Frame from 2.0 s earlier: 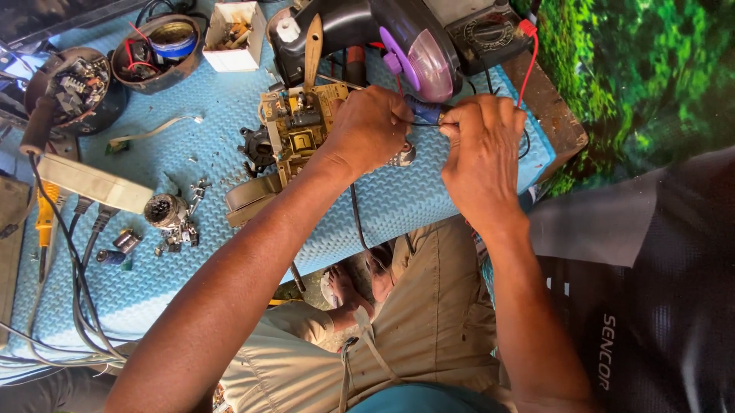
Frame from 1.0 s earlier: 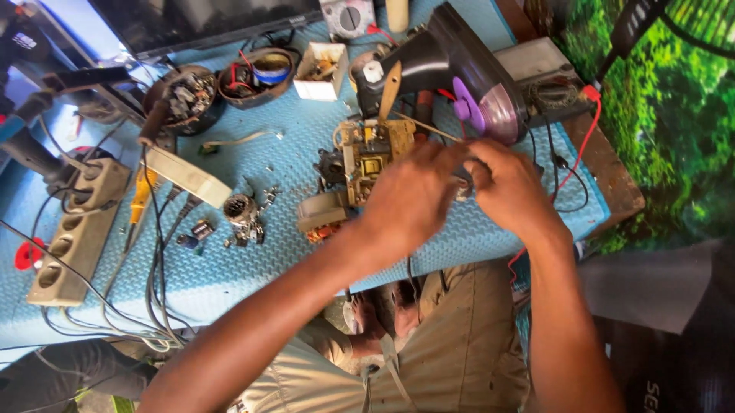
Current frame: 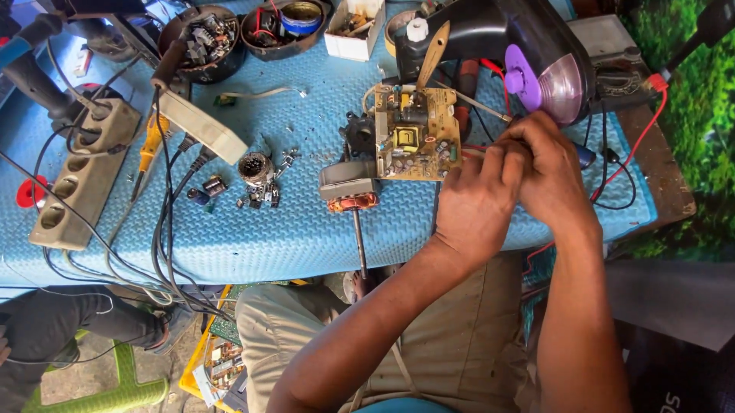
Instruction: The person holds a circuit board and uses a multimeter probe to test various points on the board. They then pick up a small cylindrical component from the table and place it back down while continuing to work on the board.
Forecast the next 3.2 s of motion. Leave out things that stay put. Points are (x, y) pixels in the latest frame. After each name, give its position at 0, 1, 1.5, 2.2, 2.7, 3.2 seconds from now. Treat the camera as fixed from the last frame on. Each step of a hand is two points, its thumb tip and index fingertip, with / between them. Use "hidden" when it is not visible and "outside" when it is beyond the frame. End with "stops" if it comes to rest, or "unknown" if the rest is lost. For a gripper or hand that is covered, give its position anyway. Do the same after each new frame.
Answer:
black and purple handheld steamer: (514, 44) (514, 44) (514, 44) (514, 44) (514, 44) (530, 67)
left hand: (499, 171)/(512, 148) (496, 176)/(504, 169) (504, 171)/(516, 140) (498, 172)/(508, 144) (496, 171)/(517, 136) (491, 57)/(576, 32)
right hand: (506, 144)/(499, 144) (540, 121)/(531, 133) (533, 163)/(522, 157) (553, 154)/(529, 150) (545, 160)/(532, 162) (541, 172)/(528, 169)

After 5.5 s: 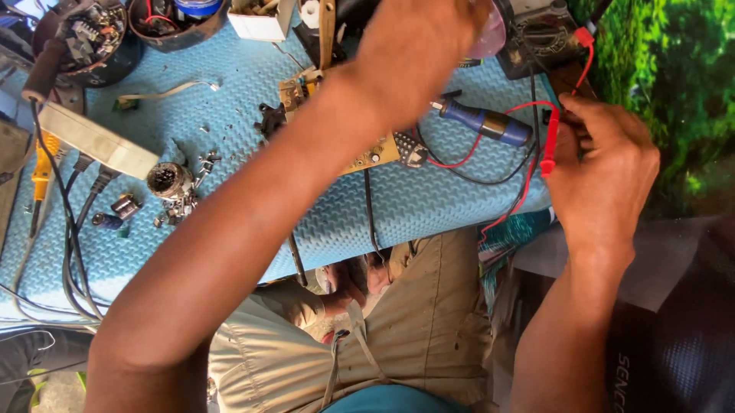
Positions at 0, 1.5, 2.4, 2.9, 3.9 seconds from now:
red multimeter probe: (550, 143) (524, 98) (491, 135) (473, 167) (429, 246)
black and purple handheld steamer: (473, 17) (458, 14) stops
left hand: (418, 33)/(465, 16) (444, 197)/(453, 186) (441, 188)/(444, 171) (435, 186)/(439, 181) (360, 263)/(349, 229)
right hand: (571, 129)/(562, 96) (481, 176)/(476, 177) (484, 179)/(479, 161) unknown

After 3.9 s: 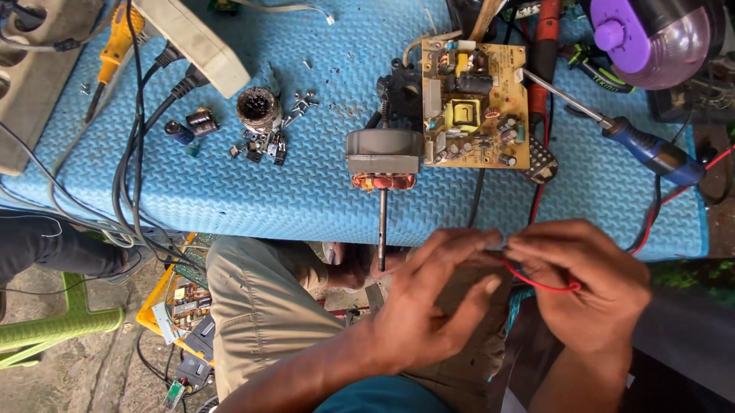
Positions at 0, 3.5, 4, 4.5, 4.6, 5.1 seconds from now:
red multimeter probe: (573, 285) (571, 252) (581, 250) hidden hidden hidden
black multimeter probe: (514, 250) (524, 214) (535, 210) stops
right hand: (513, 248)/(514, 241) (523, 214)/(529, 213) (531, 209)/(538, 205) (547, 211)/(548, 206) (547, 214)/(548, 210) (538, 214)/(541, 213)

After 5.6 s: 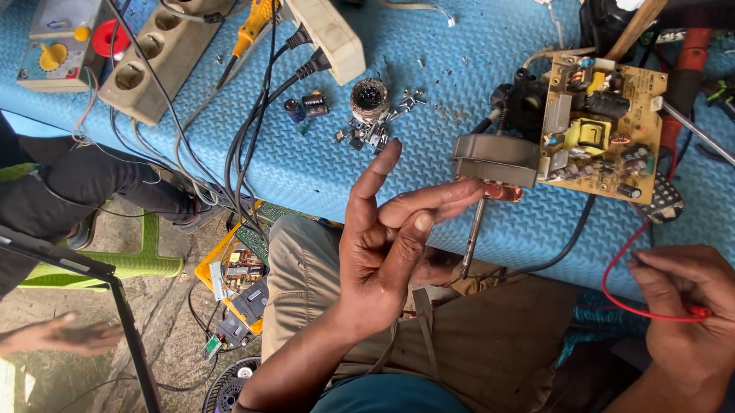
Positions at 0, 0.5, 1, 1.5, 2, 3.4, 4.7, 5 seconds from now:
red multimeter probe: (697, 311) (696, 308) (670, 332) (662, 316) (667, 327) (730, 184) (694, 170) (688, 173)
black multimeter probe: (639, 260) (641, 257) (613, 271) (614, 246) (630, 252) (608, 213) (599, 201) (603, 201)
left hand: (418, 223)/(391, 145) (432, 222)/(429, 182) (546, 314)/(572, 297) (603, 285)/(613, 254) (623, 249)/(625, 238) (610, 230)/(637, 209) (601, 211)/(627, 195) (608, 209)/(633, 195)
right hand: (633, 258)/(643, 258) (633, 256)/(642, 256) (618, 269)/(621, 267) (616, 250)/(629, 259) (632, 258)/(644, 264) (720, 181)/outside (700, 179)/(703, 168) (694, 177)/(699, 169)

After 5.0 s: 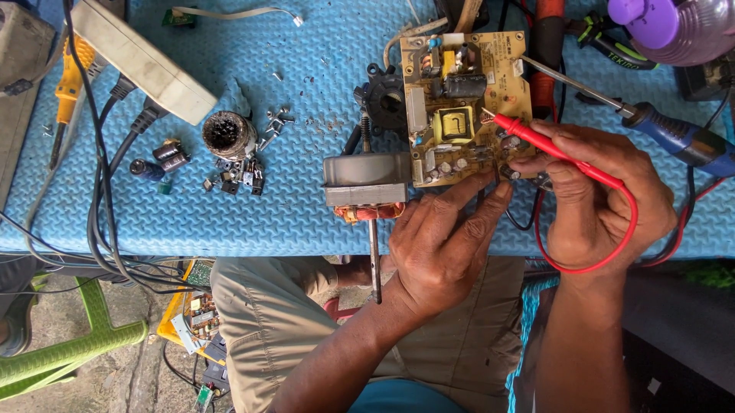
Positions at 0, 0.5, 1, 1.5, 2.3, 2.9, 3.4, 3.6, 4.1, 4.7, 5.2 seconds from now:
red multimeter probe: (551, 148) (550, 166) (553, 185) (549, 185) (553, 189) (553, 190) (552, 190) (555, 191) (570, 184) (566, 188) (560, 193)
left hand: (488, 204)/(504, 186) (489, 205)/(505, 186) (491, 206)/(506, 184) (492, 209)/(509, 186) (496, 215)/(511, 190) stops
right hand: (558, 151)/(559, 143) (557, 174)/(557, 156) (561, 189)/(560, 176) (551, 186)/(551, 177) (559, 188)/(554, 180) (558, 188)/(553, 180) (558, 192)/(553, 178) (562, 192)/(557, 180) (577, 192)/(580, 175) (575, 192)/(575, 178) (568, 195)/(563, 182)

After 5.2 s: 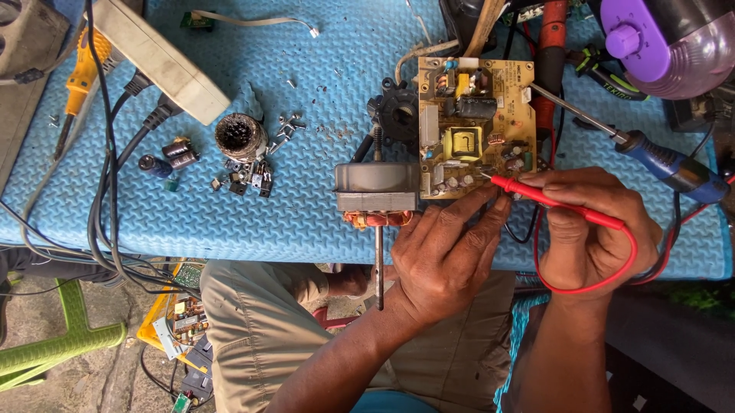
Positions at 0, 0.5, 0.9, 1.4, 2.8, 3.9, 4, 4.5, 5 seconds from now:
red multimeter probe: (554, 202) (552, 202) (551, 201) (550, 201) (570, 197) stops
left hand: (496, 218)/(506, 202) (494, 219)/(506, 202) (494, 219)/(506, 201) (493, 220)/(506, 201) (489, 227)/(497, 207) (490, 217)/(489, 203) (490, 217)/(488, 202) (490, 214)/(484, 207) (489, 213)/(483, 210)
right hand: (561, 204)/(556, 192) (556, 200)/(550, 191) (553, 200)/(549, 191) (553, 201)/(550, 192) (578, 203)/(581, 189) (579, 204)/(578, 189) (578, 203)/(577, 190) (581, 201)/(571, 188) (576, 197)/(567, 188)

